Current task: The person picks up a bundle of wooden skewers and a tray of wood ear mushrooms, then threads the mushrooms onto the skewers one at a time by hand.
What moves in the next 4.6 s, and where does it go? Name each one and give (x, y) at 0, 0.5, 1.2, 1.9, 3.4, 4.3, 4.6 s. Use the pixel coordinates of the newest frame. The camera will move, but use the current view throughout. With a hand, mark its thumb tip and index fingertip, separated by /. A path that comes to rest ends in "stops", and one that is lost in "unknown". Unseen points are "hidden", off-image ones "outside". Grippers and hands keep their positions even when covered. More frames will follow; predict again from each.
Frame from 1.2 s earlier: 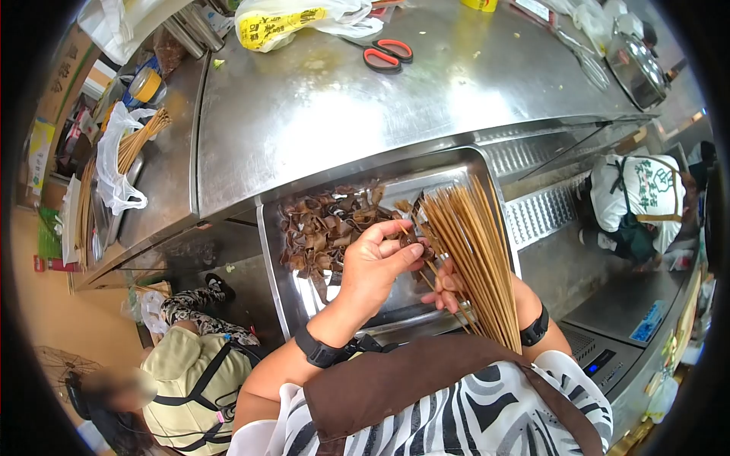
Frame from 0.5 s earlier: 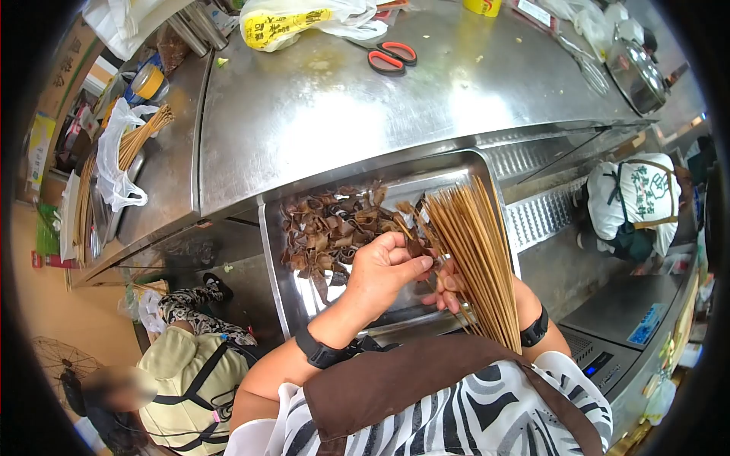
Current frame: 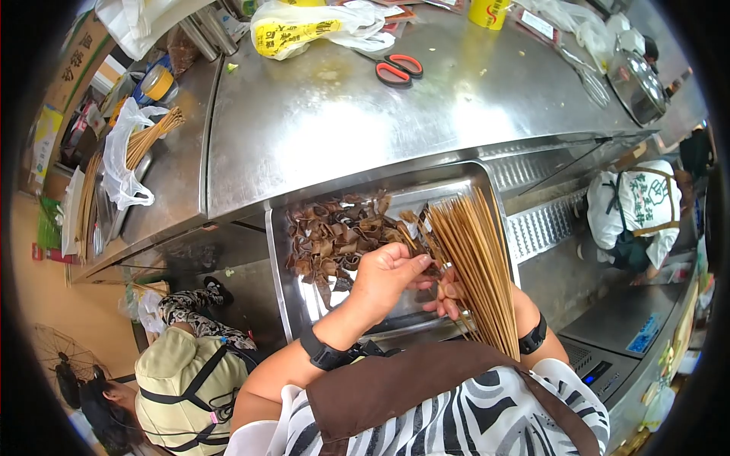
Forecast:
bundle of wooden skewers: (479, 266) (487, 266) (500, 268) (492, 267) (483, 263) (476, 268) (476, 267)
brown wood ear mushroom piece: hidden hidden hidden hidden (391, 242) (393, 224) (393, 217)
left hand: (425, 256)/(425, 261) (427, 255)/(423, 262) (422, 254)/(413, 250) (412, 247)/(413, 243) (373, 227)/(380, 230) (383, 212)/(393, 209) (392, 217)/(397, 210)
right hand: (448, 288)/(438, 285) (455, 281)/(458, 288) (472, 284)/(448, 285) (461, 291)/(450, 290) (458, 289)/(449, 288) (455, 287)/(443, 290) (457, 281)/(442, 284)

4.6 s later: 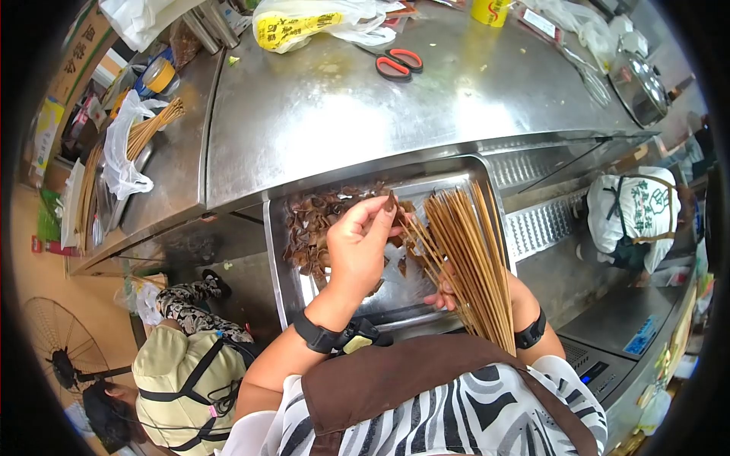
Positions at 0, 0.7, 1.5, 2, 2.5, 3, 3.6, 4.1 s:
bundle of wooden skewers: (473, 261) (473, 261) (473, 261) (475, 261) (475, 261) (476, 259) (477, 260) (489, 259)
brown wood ear mushroom piece: (391, 209) (392, 210) (401, 225) (404, 223) (405, 227) (414, 237) (423, 253) (422, 256)
left hand: (390, 209)/(395, 202) (392, 213)/(386, 201) (395, 218)/(399, 215) (396, 221)/(398, 210) (399, 224)/(398, 215) (410, 233)/(407, 225) (420, 246)/(419, 240) (422, 242)/(417, 243)

